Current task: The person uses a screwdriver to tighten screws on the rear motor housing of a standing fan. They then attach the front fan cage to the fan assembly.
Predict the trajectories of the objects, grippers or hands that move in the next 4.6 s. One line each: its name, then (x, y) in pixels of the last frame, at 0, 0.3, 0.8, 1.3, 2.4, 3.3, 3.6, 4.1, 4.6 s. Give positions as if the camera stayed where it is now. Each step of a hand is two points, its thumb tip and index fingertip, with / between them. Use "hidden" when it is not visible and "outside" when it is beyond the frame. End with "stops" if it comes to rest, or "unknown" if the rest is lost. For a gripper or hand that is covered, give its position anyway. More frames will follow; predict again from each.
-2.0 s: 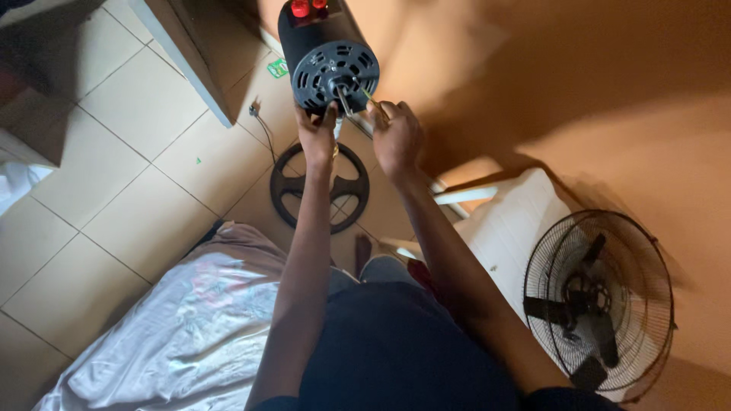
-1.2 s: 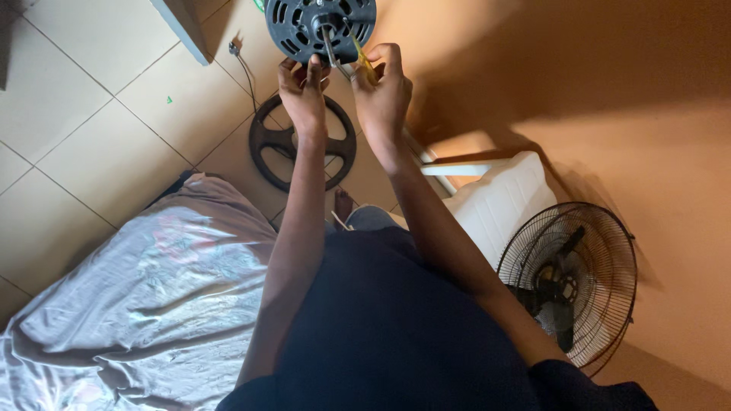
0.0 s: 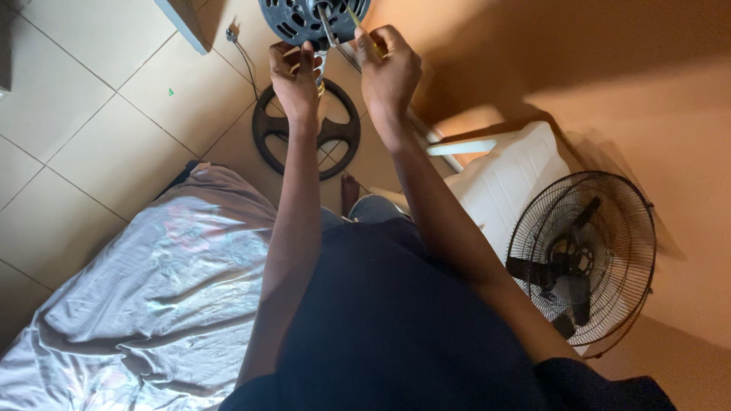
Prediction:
left hand: (306, 43)/(301, 50) (305, 44)/(300, 50) (308, 47)/(300, 52) (309, 46)/(300, 52) (310, 46)/(301, 53) (311, 47)/(302, 52) (311, 47)/(301, 52) (312, 49)/(303, 53) (327, 51)/(294, 25)
right hand: (358, 31)/(366, 42) (361, 31)/(373, 32) (360, 38)/(374, 30) (364, 32)/(381, 31) (360, 37)/(379, 30) (364, 31)/(376, 36) (367, 25)/(373, 39) (366, 29)/(371, 39) (363, 34)/(370, 28)

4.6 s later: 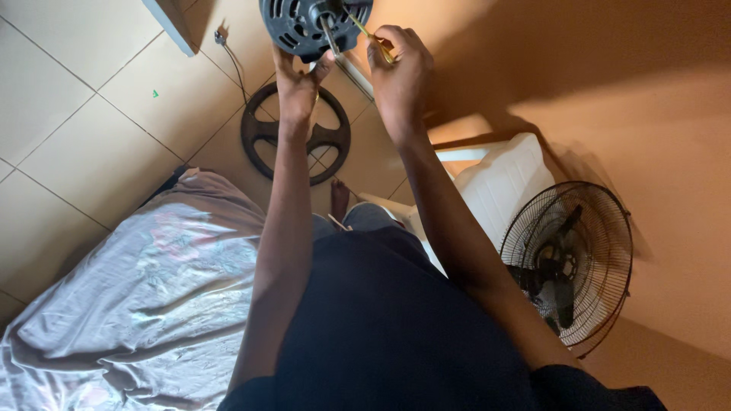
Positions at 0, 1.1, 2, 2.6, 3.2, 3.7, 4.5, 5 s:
yellow screwdriver: (376, 43) (363, 31) (355, 33) (365, 48) (372, 55) (394, 153) (488, 250) (410, 181)
standing fan with black motor housing: (316, 14) (317, 15) (313, 12) (311, 14) (307, 24) (286, 31) (304, 38) (304, 38)
left hand: (330, 56)/(297, 29) (331, 45)/(324, 32) (331, 42)/(319, 33) (331, 43)/(324, 41) (336, 52)/(328, 52) (316, 72)/(298, 50) (330, 202)/(320, 191) (386, 201)/(385, 187)
right hand: (368, 40)/(375, 34) (365, 34)/(377, 37) (353, 41)/(366, 39) (365, 41)/(361, 37) (369, 47)/(366, 51) (404, 156)/(398, 152) (480, 243)/(481, 250) (406, 184)/(405, 189)

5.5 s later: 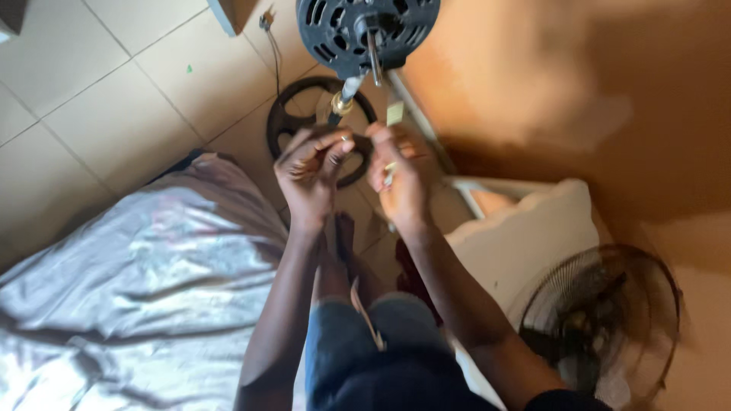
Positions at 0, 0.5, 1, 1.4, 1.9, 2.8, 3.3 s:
yellow screwdriver: (393, 137) (441, 38) (437, 38) (440, 42) (439, 42) (441, 40) (447, 40)
small silver screw: (345, 139) (324, 61) (327, 40) hidden hidden (338, 28) hidden
left hand: (351, 150)/(345, 135) (332, 67)/(321, 54) (334, 49)/(324, 38) (331, 38)/(321, 35) (339, 40)/(328, 37) (347, 36)/(332, 35) (345, 32)/(309, 38)
right hand: (392, 139)/(384, 138) (418, 22)/(419, 23) (416, 27)/(419, 24) (419, 28)/(424, 29) (421, 27)/(425, 33) (425, 27)/(429, 35) (430, 24)/(433, 34)

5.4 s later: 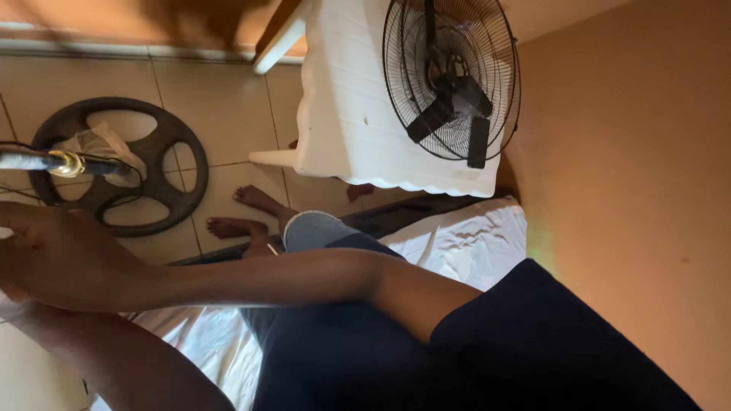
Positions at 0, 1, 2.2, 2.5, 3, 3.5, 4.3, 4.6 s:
yellow screwdriver: hidden (10, 248) (16, 236) (32, 241) (11, 238) (10, 232) (18, 240) (6, 238)
right hand: outside (13, 248)/(27, 250) (19, 240)/(35, 230) (31, 235)/(44, 243) (18, 240)/(36, 236) (23, 232)/(39, 235) (17, 245)/(26, 233) (27, 242)/(37, 226)

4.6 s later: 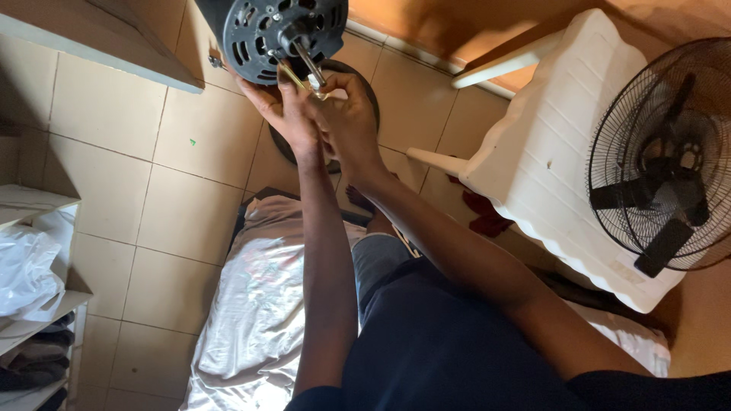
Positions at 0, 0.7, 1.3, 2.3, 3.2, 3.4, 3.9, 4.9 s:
yellow screwdriver: (302, 88) (316, 90) (313, 87) (312, 88) (305, 80) (317, 87) (315, 84) (304, 86)
standing fan with black motor housing: (286, 27) (289, 25) (289, 24) (287, 21) (286, 23) (286, 25) (288, 20) (282, 12)
left hand: (281, 71)/(233, 56) (285, 70)/(241, 54) (286, 68)/(241, 52) (283, 64)/(235, 49) (282, 67)/(236, 53) (282, 67)/(238, 54) (284, 66)/(238, 51) (291, 76)/(256, 65)
right hand: (312, 96)/(318, 89) (309, 98)/(320, 83) (313, 91)/(320, 83) (308, 86)/(312, 87) (311, 84)/(317, 84) (313, 91)/(321, 82) (310, 86)/(319, 81) (310, 69)/(298, 94)

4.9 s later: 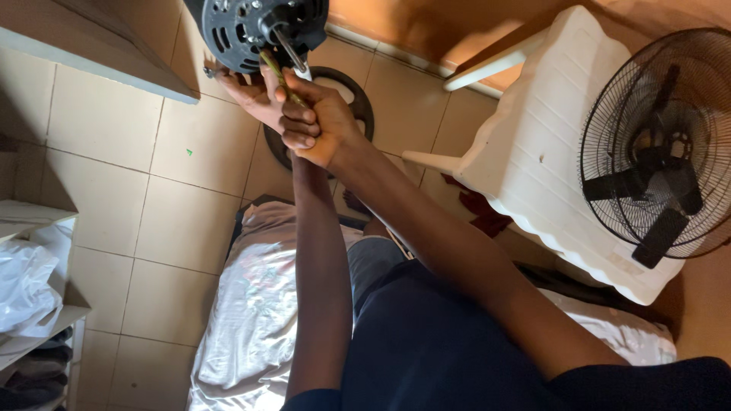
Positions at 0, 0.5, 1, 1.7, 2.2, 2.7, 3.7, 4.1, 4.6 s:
yellow screwdriver: (288, 89) (360, 148) (531, 144) (349, 53) (267, 49) (263, 37) (257, 30) (255, 34) (247, 38)
standing fan with black motor housing: (265, 18) (247, 33) (222, 55) (227, 42) (236, 63) (240, 43) (229, 40) (224, 44) (222, 47)
left hand: (276, 81)/(241, 71) (261, 81)/(217, 83) (243, 96)/(234, 84) (242, 71)/(215, 62) (253, 62)/(225, 54) (249, 58)/(221, 49) (236, 54)/(219, 46) (230, 46)/(212, 48) (228, 46)/(210, 52)
right hand: (293, 73)/(282, 97) (375, 141)/(367, 148) (530, 143)/(531, 143) (342, 82)/(336, 74) (246, 62)/(243, 51) (235, 47)/(238, 40) (237, 45)/(241, 43) (233, 48)/(237, 46) (228, 50)/(233, 49)

